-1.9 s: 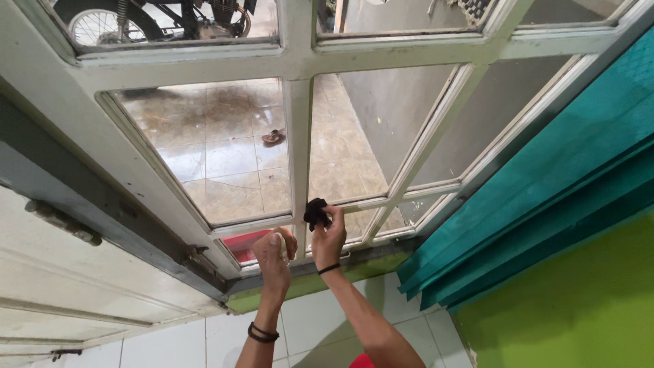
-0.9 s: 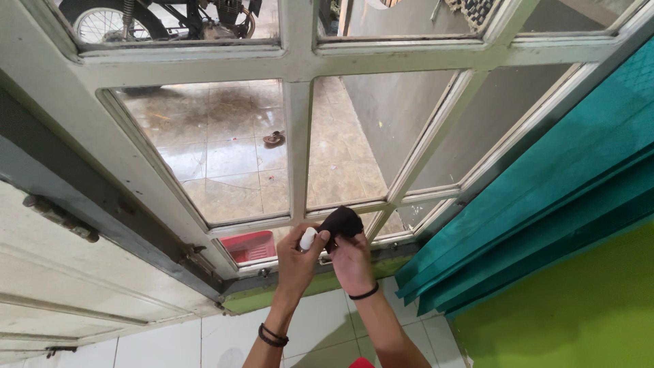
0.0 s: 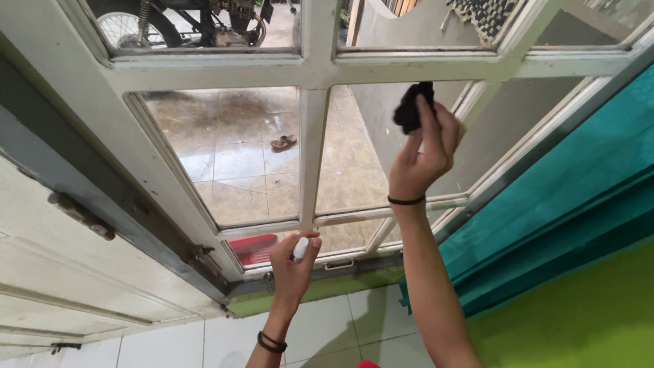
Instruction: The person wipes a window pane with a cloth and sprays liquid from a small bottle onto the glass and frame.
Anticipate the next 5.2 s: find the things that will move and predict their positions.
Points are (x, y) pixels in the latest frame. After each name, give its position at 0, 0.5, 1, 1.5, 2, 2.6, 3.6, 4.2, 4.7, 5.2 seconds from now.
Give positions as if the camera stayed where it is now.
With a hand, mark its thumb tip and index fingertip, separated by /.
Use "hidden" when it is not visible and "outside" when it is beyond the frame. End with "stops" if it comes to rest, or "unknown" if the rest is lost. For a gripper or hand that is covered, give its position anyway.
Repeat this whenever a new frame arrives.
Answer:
black cloth: (413, 107) (340, 113) (321, 202) (320, 225) (317, 226) (404, 169) (436, 113) (337, 119) (321, 213) (334, 208)
small spray bottle with white cap: (300, 248) (299, 246) (300, 246) (294, 250) (291, 248) (294, 247) (293, 244) (284, 244) (294, 242) (295, 243)
left hand: (318, 237)/(316, 234) (316, 236)/(315, 236) (316, 235)/(316, 237) (310, 239)/(310, 241) (307, 237)/(309, 239) (310, 238)/(311, 243) (309, 234)/(311, 238) (300, 232)/(302, 237) (310, 232)/(312, 236) (312, 233)/(314, 235)
right hand: (420, 126)/(423, 97) (358, 127)/(346, 98) (336, 206)/(321, 190) (329, 231)/(318, 218) (314, 238)/(319, 219) (402, 176)/(412, 165) (430, 113)/(451, 97) (346, 135)/(340, 114) (326, 223)/(318, 210) (349, 211)/(335, 208)

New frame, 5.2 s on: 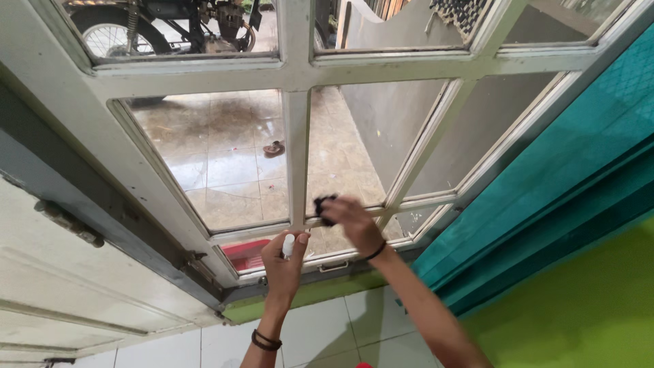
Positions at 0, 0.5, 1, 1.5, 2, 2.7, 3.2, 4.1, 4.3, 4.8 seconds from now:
black cloth: (326, 210) (420, 108) (374, 197) (369, 214) (314, 224) (388, 135) (333, 220) (336, 194) (316, 221) (332, 190)
small spray bottle with white cap: (288, 245) (292, 225) (296, 230) (285, 241) (275, 247) stops
left hand: (304, 235)/(307, 237) (310, 214)/(311, 219) (312, 219)/(312, 224) (303, 230)/(305, 234) (291, 236)/(293, 238) (293, 235)/(296, 238) (293, 234)/(296, 237) (299, 232)/(301, 238) (298, 232)/(300, 238) (294, 233)/(297, 236)
right hand: (341, 213)/(327, 210) (435, 122)/(421, 112) (388, 203)/(376, 196) (376, 222)/(367, 214) (326, 231)/(316, 222) (395, 147)/(394, 131) (343, 227)/(332, 218) (346, 201)/(334, 187) (327, 228)/(315, 214) (346, 195)/(335, 187)

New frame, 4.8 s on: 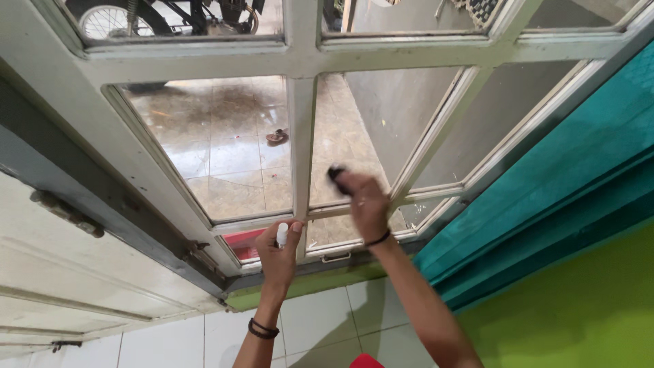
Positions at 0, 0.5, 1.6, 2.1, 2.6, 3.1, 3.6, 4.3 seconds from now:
black cloth: (338, 180) (339, 124) (346, 99) (334, 188) (367, 171) (430, 102) (404, 98) (337, 145)
small spray bottle with white cap: (282, 234) (284, 230) (298, 173) (304, 183) (307, 178) (308, 181) (307, 182) (299, 183)
left hand: (299, 223)/(301, 226) (299, 218)/(301, 223) (320, 158)/(319, 164) (324, 169)/(323, 175) (327, 166)/(324, 173) (329, 167)/(326, 172) (328, 170)/(327, 177) (316, 169)/(320, 178)
right hand: (352, 185)/(342, 176) (361, 140)/(346, 118) (357, 105)/(342, 93) (324, 200)/(325, 196) (381, 172)/(383, 159) (427, 117)/(448, 93) (403, 110)/(416, 93) (350, 158)/(339, 146)

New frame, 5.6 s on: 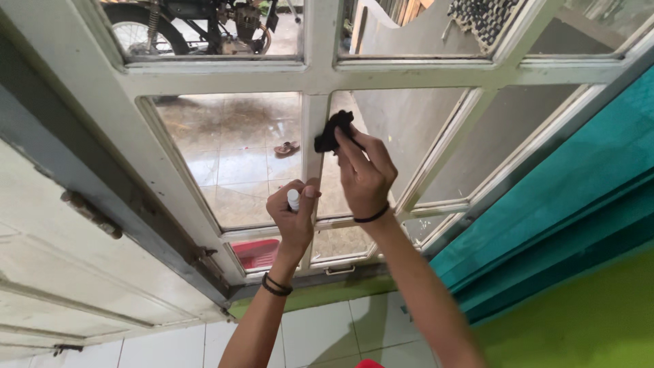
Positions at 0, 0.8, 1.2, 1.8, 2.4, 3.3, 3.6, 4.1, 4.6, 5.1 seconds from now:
black cloth: (334, 132) (426, 131) (408, 155) (331, 154) (391, 160) (364, 176) (329, 176) (364, 182) (407, 176) (381, 189)
small spray bottle with white cap: (293, 200) (309, 200) (303, 201) (290, 204) (292, 205) (296, 206) (292, 207) (284, 211) (293, 211) (291, 214)
left hand: (311, 186)/(316, 197) (327, 188)/(329, 198) (322, 188)/(325, 200) (306, 190)/(309, 202) (308, 191)/(313, 202) (313, 194)/(318, 206) (308, 194)/(312, 206) (299, 196)/(306, 208) (310, 198)/(315, 209) (308, 201)/(312, 211)
right hand: (342, 145)/(340, 127) (428, 145)/(422, 141) (407, 167)/(411, 155) (338, 167)/(338, 151) (394, 176)/(391, 171) (364, 185)/(369, 174) (335, 187)/(335, 172) (368, 194)/(364, 190) (408, 194)/(401, 188) (378, 196)/(399, 187)

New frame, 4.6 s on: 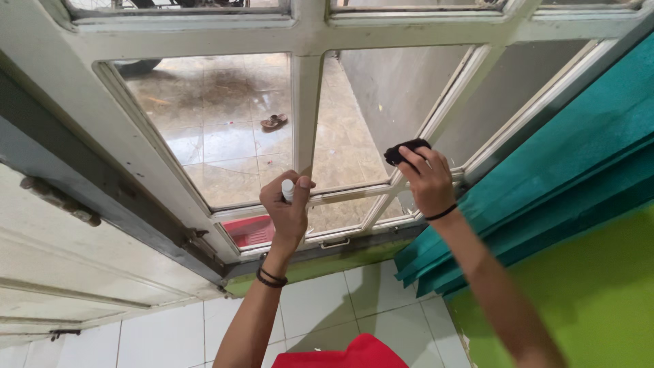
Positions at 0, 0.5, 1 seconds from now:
black cloth: (405, 151) (378, 166) (322, 167)
right hand: (406, 170)/(399, 163) (375, 173)/(397, 163) (329, 174)/(334, 158)

